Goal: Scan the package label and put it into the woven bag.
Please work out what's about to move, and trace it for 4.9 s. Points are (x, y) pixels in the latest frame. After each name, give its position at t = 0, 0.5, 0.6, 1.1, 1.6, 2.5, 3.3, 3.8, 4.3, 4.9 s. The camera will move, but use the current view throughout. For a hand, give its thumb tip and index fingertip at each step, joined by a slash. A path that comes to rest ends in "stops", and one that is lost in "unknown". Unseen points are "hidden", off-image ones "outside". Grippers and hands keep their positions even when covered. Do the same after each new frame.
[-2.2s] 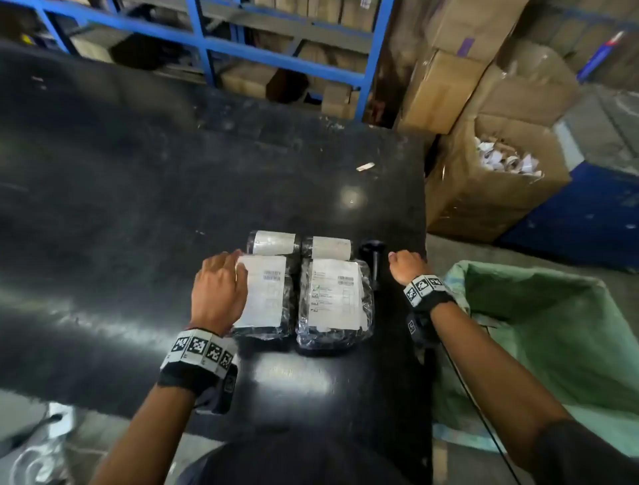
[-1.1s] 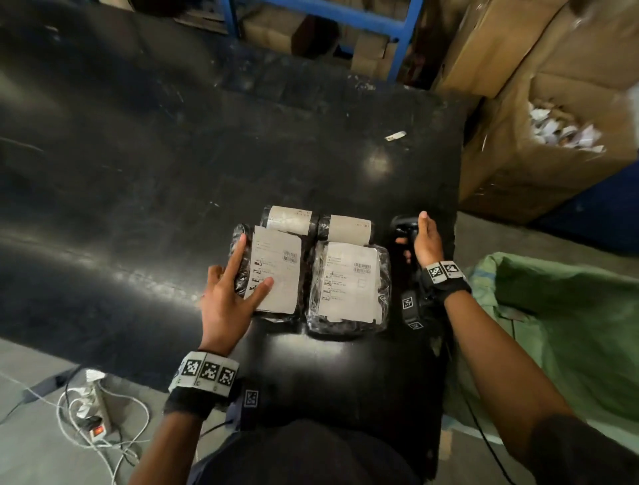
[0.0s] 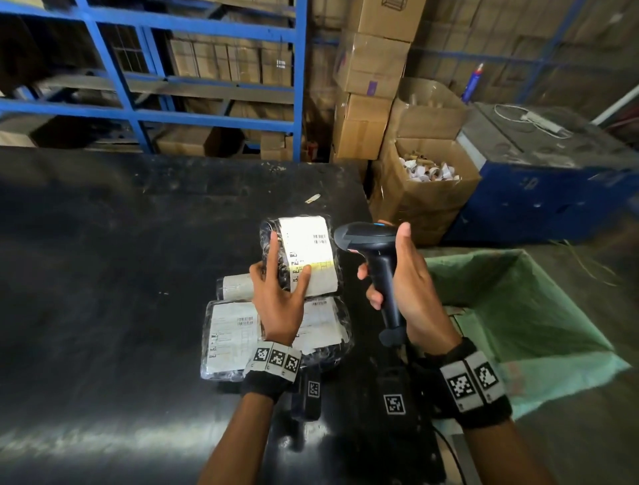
black handheld barcode scanner: (378, 264) (382, 271) (387, 284) (369, 380) (372, 388) (372, 388) (372, 388) (372, 388) (372, 389) (385, 374)
black plastic package with white label: (301, 255) (302, 251) (301, 252) (326, 279) (402, 271) (446, 313) (434, 330) stops
left hand: (310, 269)/(272, 237) (310, 262)/(271, 234) (307, 264)/(269, 236) (325, 291)/(288, 261) (398, 280)/(362, 251) (453, 320)/(430, 290) (445, 310)/(424, 288) (317, 320)/(283, 296) (322, 330)/(288, 303) (324, 320)/(294, 304)
right hand: (406, 226)/(361, 235) (406, 236)/(378, 237) (405, 260)/(394, 251) (375, 367)/(379, 360) (420, 277)/(418, 253) (451, 303)/(446, 295) (438, 288)/(437, 289) (381, 347)/(385, 332) (369, 369)/(376, 352) (388, 346)/(384, 342)

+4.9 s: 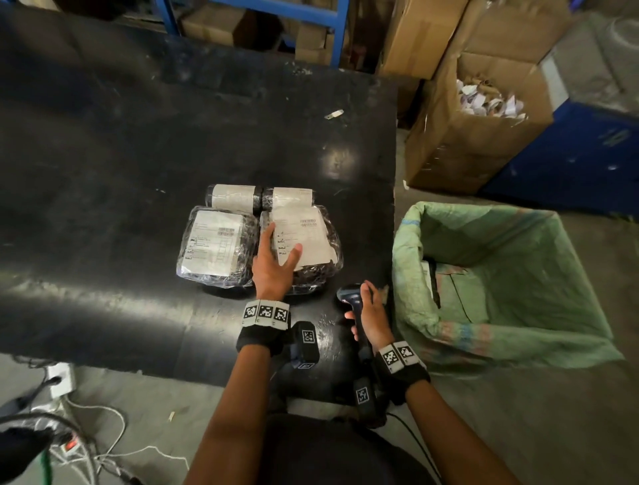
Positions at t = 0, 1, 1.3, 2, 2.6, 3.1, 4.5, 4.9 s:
black handheld barcode scanner: (355, 310) (404, 239) (381, 272) (340, 310) stops
black plastic package with white label: (302, 241) (324, 214) (307, 218) (297, 222) (430, 219) (491, 271) (463, 286) (463, 286)
left hand: (299, 246)/(273, 225) (325, 231)/(295, 199) (307, 233)/(276, 203) (290, 237)/(258, 206) (415, 230)/(396, 190) (453, 262)/(431, 234) (387, 242)/(378, 228) (223, 251)/(195, 226)
right hand: (362, 285)/(362, 281) (430, 204)/(414, 185) (393, 242)/(390, 229) (357, 281)/(371, 272) (450, 233)/(462, 206) (507, 262)/(507, 246) (452, 236)/(444, 223) (348, 293)/(363, 282)

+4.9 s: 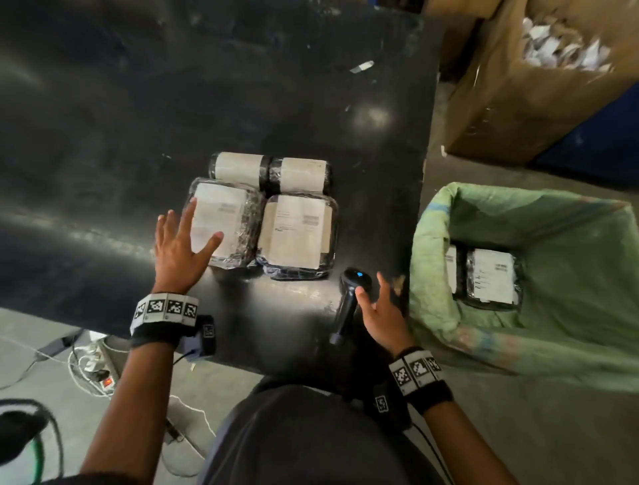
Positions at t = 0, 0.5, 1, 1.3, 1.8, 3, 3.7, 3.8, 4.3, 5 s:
black handheld barcode scanner: (348, 298) (352, 297) (356, 263) (327, 216) (306, 208) (345, 302) stops
black plastic package with white label: (224, 221) (224, 221) (214, 204) (240, 173) (252, 171) (322, 223) (515, 255) (507, 257) (443, 258) (455, 267)
left hand: (220, 233)/(193, 203) (212, 240)/(191, 200) (194, 217)/(168, 178) (224, 192)/(192, 155) (240, 189)/(211, 151) (306, 235)/(284, 192) (468, 258)/(456, 227) (462, 265)/(450, 232) (458, 268)/(451, 231) (381, 230)/(364, 197)
right hand: (355, 287)/(375, 272) (361, 276)/(368, 267) (369, 243)/(367, 226) (345, 189)/(336, 161) (320, 172)/(306, 149) (366, 245)/(389, 214) (540, 256)/(552, 227) (529, 254)/(535, 230) (460, 256)/(464, 242) (469, 218)/(465, 209)

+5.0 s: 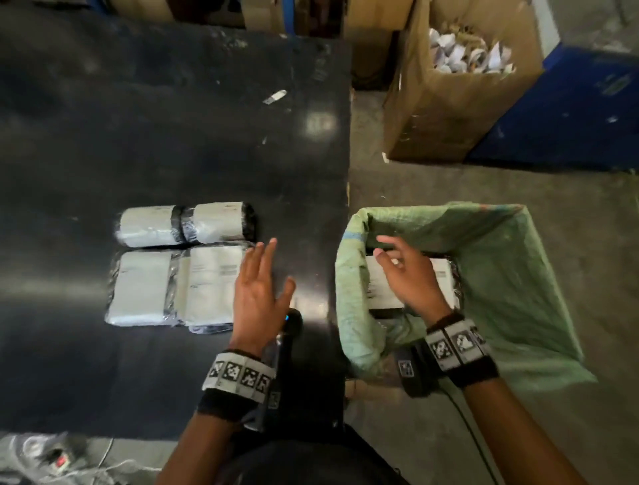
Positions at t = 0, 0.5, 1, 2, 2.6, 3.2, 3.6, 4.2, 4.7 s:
black handheld barcode scanner: (287, 342) (287, 342) (286, 339) (304, 330) (266, 318) (271, 309) (293, 330) (285, 329) (285, 329)
black and tan package with white label: (215, 286) (215, 286) (215, 286) (223, 281) (227, 258) (216, 258) (209, 256) (193, 259) (296, 260)
left hand: (289, 277)/(272, 243) (216, 300)/(183, 261) (215, 301)/(183, 270) (221, 291)/(188, 262) (223, 277)/(181, 243) (212, 269)/(173, 236) (203, 267)/(167, 235) (187, 269)/(148, 235) (284, 269)/(262, 227)
right hand: (375, 250)/(375, 239) (273, 325)/(292, 304) (278, 319)/(294, 305) (310, 303)/(306, 290) (272, 297)/(270, 246) (280, 278)/(268, 254) (295, 295)/(293, 293) (287, 303)/(306, 289) (320, 276)/(336, 239)

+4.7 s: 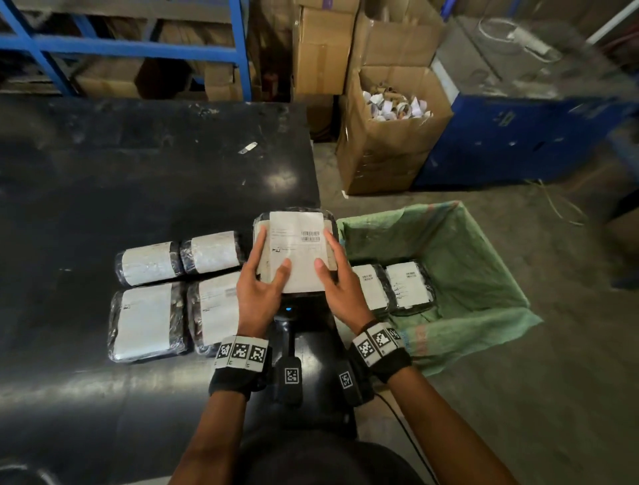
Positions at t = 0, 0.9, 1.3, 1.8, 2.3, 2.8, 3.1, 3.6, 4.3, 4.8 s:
black handheld barcode scanner: (288, 330) (288, 330) (288, 330) (288, 330) (288, 330) (288, 329) (292, 327) (279, 323) (199, 302) (258, 317)
black and tan package with white label: (296, 252) (416, 267) (410, 277) stops
black package with plain white label: (147, 321) (147, 321) (147, 321) (147, 321) (147, 321) (147, 321) (147, 321) (140, 316) (148, 295) (153, 296)
left hand: (287, 261)/(264, 230) (364, 289)/(346, 261) (367, 291)/(351, 258) (364, 283)/(348, 259) (177, 318)/(159, 298) (139, 331)/(116, 309) (137, 327)/(119, 302) (121, 318)/(108, 296) (137, 306)/(107, 275) (145, 307)/(110, 277)
right hand: (317, 260)/(324, 232) (427, 259)/(426, 245) (422, 277)/(420, 257) (402, 250)/(405, 234) (280, 317)/(290, 297) (275, 319)/(287, 301) (277, 316)/(288, 300) (273, 307)/(272, 294) (174, 286)/(170, 262) (242, 302)/(241, 282)

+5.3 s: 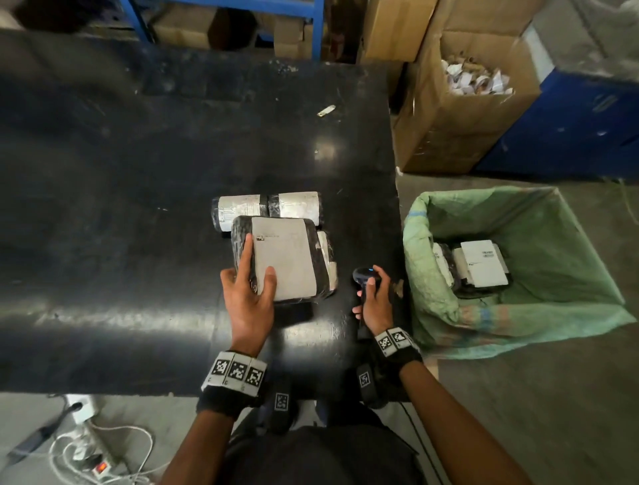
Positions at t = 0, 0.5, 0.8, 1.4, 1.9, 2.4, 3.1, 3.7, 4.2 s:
black handheld barcode scanner: (364, 290) (359, 303) (359, 303) (359, 303) (359, 303) (359, 303) (359, 303) (370, 296) (384, 272)
black package with plain white label: (281, 259) (341, 253) (397, 242) (487, 248) (443, 245) (444, 257) stops
black and tan package with white label: (324, 262) (324, 262) (324, 262) (324, 262) (324, 262) (324, 262) (324, 262) (310, 261) (317, 256)
left hand: (268, 268)/(242, 237) (330, 261)/(311, 229) (382, 248)/(371, 215) (459, 251)/(437, 222) (444, 264)/(429, 232) (432, 247)/(414, 226) (307, 272)/(280, 245) (318, 279)/(290, 248) (314, 260)/(292, 243)
right hand: (370, 276)/(371, 267) (386, 265)/(388, 239) (413, 254)/(420, 228) (500, 247)/(498, 233) (450, 242)/(451, 228) (453, 241)/(455, 231) (367, 275)/(382, 261) (363, 279)/(373, 264) (391, 248)/(385, 245)

